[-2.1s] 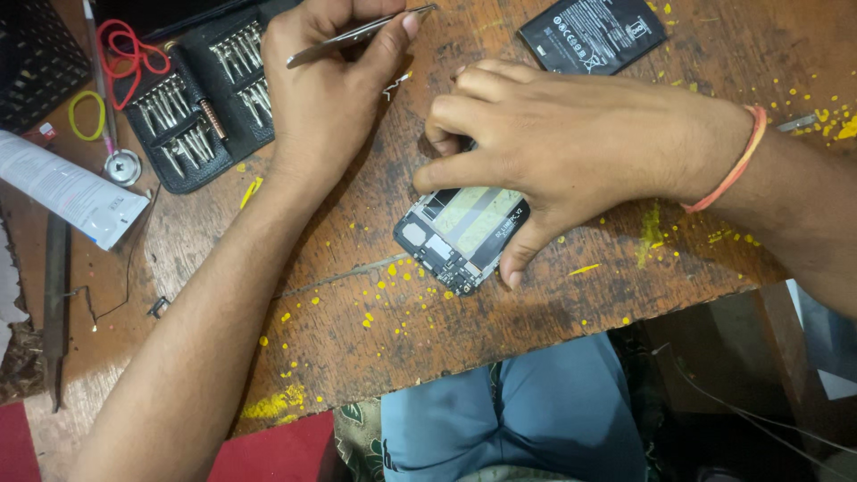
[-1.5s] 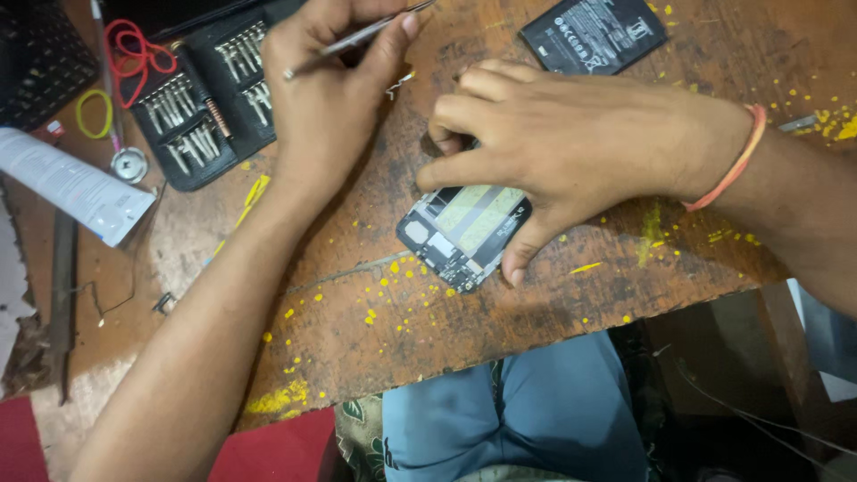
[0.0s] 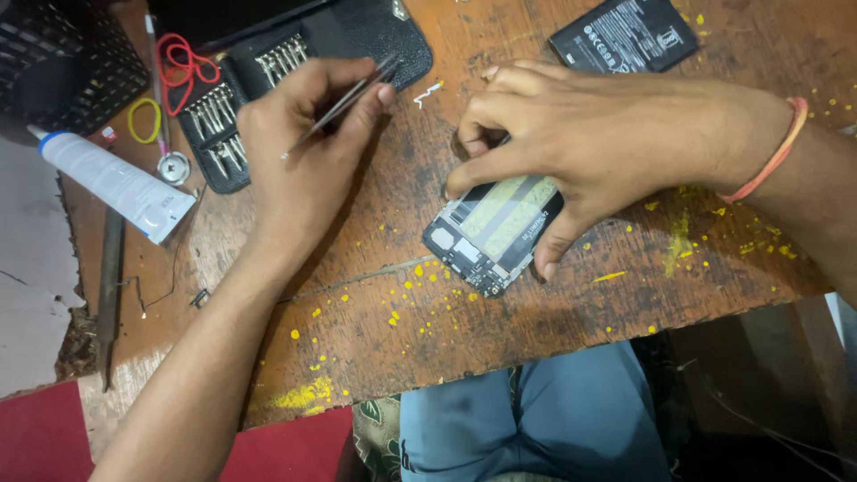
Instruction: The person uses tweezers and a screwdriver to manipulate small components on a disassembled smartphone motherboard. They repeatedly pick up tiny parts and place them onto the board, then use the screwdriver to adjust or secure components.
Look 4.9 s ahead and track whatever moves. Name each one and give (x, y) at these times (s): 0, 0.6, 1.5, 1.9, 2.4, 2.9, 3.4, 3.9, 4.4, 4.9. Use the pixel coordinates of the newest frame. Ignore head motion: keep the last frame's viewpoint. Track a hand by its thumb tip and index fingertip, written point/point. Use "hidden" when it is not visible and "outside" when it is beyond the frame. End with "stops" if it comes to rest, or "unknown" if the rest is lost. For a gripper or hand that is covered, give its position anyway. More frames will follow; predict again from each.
metal tweezers: (340, 107) (341, 111) (333, 111) (303, 115) (318, 267) (324, 253) (325, 250) (352, 329) (373, 291) (370, 338)
left hand: (381, 87)/(364, 67) (385, 87)/(370, 72) (378, 89)/(366, 79) (363, 86)/(354, 76) (367, 258)/(376, 254) (366, 241)/(374, 240) (367, 241)/(376, 241) (393, 306)/(380, 286) (364, 280)/(376, 229) (413, 229)/(397, 200)
right hand: (557, 277)/(461, 190) (556, 278)/(463, 190) (558, 279)/(465, 194) (558, 278)/(465, 194) (570, 280)/(463, 207) (566, 283)/(466, 204) (567, 287)/(466, 206) (569, 294)/(469, 205) (446, 268)/(432, 247) (459, 169)/(465, 164)

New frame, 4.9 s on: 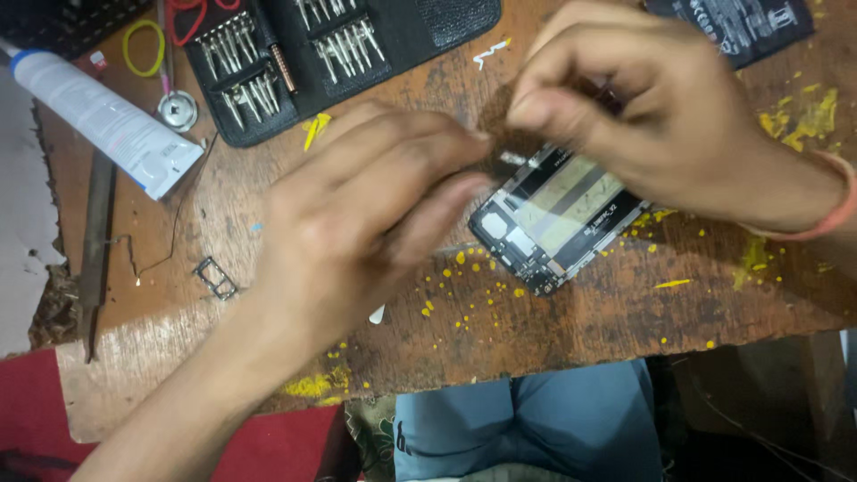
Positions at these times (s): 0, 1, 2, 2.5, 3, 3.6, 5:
left hand: (478, 186)/(469, 149) (497, 148)/(500, 117) (461, 219)/(465, 203) (465, 212)/(463, 205) (458, 212)/(467, 202) (482, 219)/(475, 206) (410, 111)/(394, 95)
right hand: (527, 119)/(530, 115) (518, 114)/(507, 117) (604, 320)/(510, 183) (598, 323)/(510, 189) (597, 322)/(516, 183) (599, 318)/(511, 181) (517, 208)/(491, 186)

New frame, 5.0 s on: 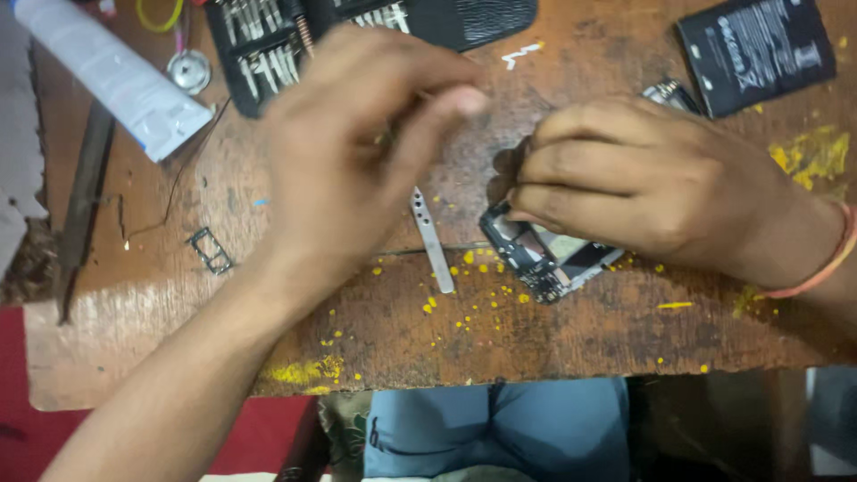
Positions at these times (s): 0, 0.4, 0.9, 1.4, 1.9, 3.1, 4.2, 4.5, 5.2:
left hand: (472, 104)/(462, 85) (465, 138)/(447, 122) (413, 161)/(401, 129) (422, 130)/(420, 116) (411, 132)/(411, 114) (401, 147)/(401, 113) (413, 170)/(400, 139) (424, 191)/(424, 158) (423, 193)/(431, 174)
right hand: (547, 219)/(528, 193) (521, 238)/(503, 212) (559, 236)/(530, 208) (677, 216)/(657, 185) (697, 200)/(683, 175) (647, 132)/(642, 131) (467, 143)/(487, 137) (506, 203)/(492, 127) (502, 252)/(496, 181)

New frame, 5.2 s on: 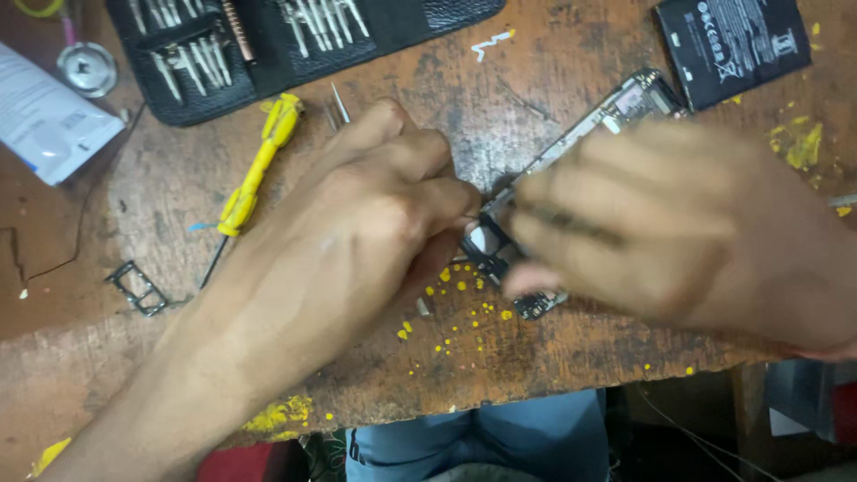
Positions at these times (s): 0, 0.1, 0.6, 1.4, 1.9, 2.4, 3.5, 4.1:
metal tweezers: (343, 112) (343, 112) (343, 112) (343, 112) (343, 112) (343, 112) (417, 272) (97, 17)
left hand: (447, 244)/(458, 224) (446, 246)/(450, 230) (436, 239)/(439, 232) (433, 239)/(441, 227) (434, 231)/(464, 206) (448, 236)/(462, 218) (372, 270)/(387, 245) (221, 141)/(165, 82)
right hand: (538, 306)/(528, 223) (543, 336)/(515, 224) (526, 341)/(514, 244) (552, 337)/(519, 249) (545, 337)/(510, 242) (536, 343)/(506, 242) (530, 342)/(509, 243) (547, 368)/(512, 253)

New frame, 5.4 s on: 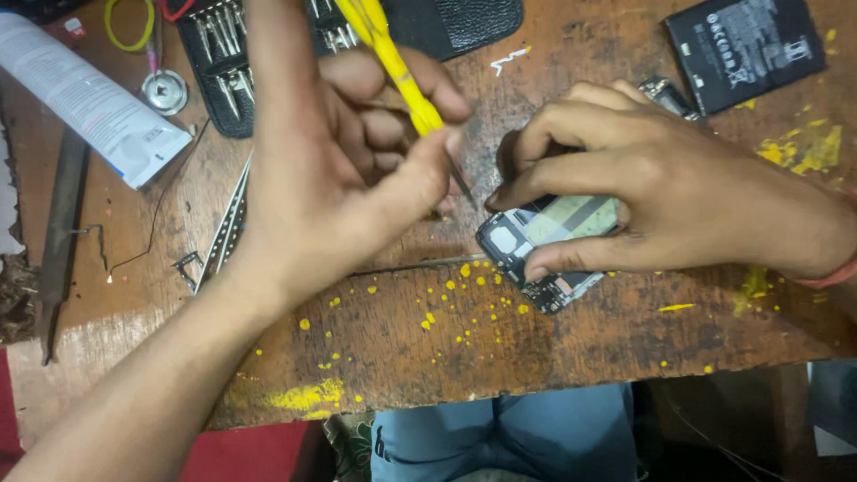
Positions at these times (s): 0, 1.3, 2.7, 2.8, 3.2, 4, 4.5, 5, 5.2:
yellow screwdriver: (412, 96) (463, 143) (568, 204) (579, 313) (488, 428) (505, 438) (524, 163) (497, 154) (500, 162)
left hand: (452, 128)/outside (490, 195)/(448, 47) (536, 228)/(565, 192) (533, 217)/(566, 189) (572, 331)/(626, 301) (494, 446)/(494, 434) (508, 153)/outside (478, 163)/(480, 67) (485, 165)/(487, 77)
right hand: (546, 285)/(516, 212) (543, 282)/(511, 212) (552, 225)/(527, 186) (550, 222)/(561, 199) (540, 216)/(521, 197) (532, 240)/(517, 215) (615, 305)/(532, 192) (636, 288)/(541, 186) (634, 290)/(541, 182)

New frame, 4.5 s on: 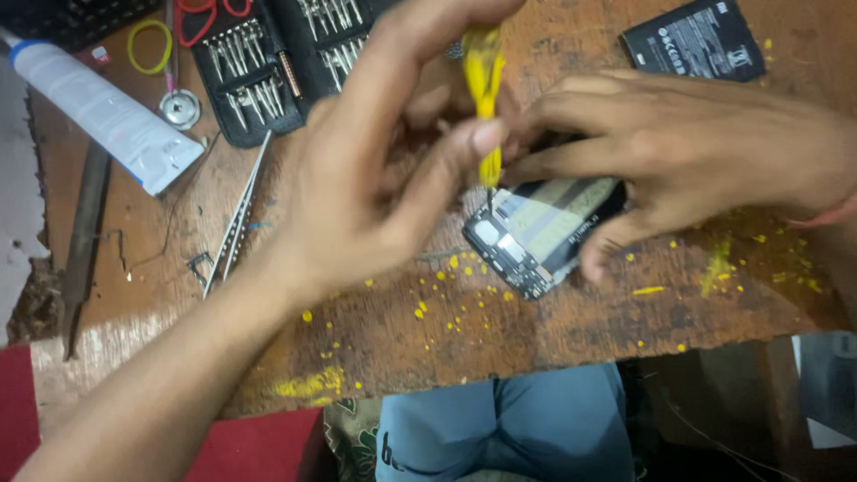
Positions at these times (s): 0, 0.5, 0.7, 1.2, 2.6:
yellow screwdriver: (487, 127) (465, 122) (468, 129) (467, 134) (475, 143)
left hand: (484, 133)/outside (459, 145)/(450, 54) (466, 147)/(458, 63) (463, 157)/(468, 67) (484, 161)/(518, 103)
right hand: (603, 286)/(519, 183) (625, 272)/(529, 179) (624, 274)/(529, 175) (623, 263)/(530, 164) (616, 260)/(521, 161)

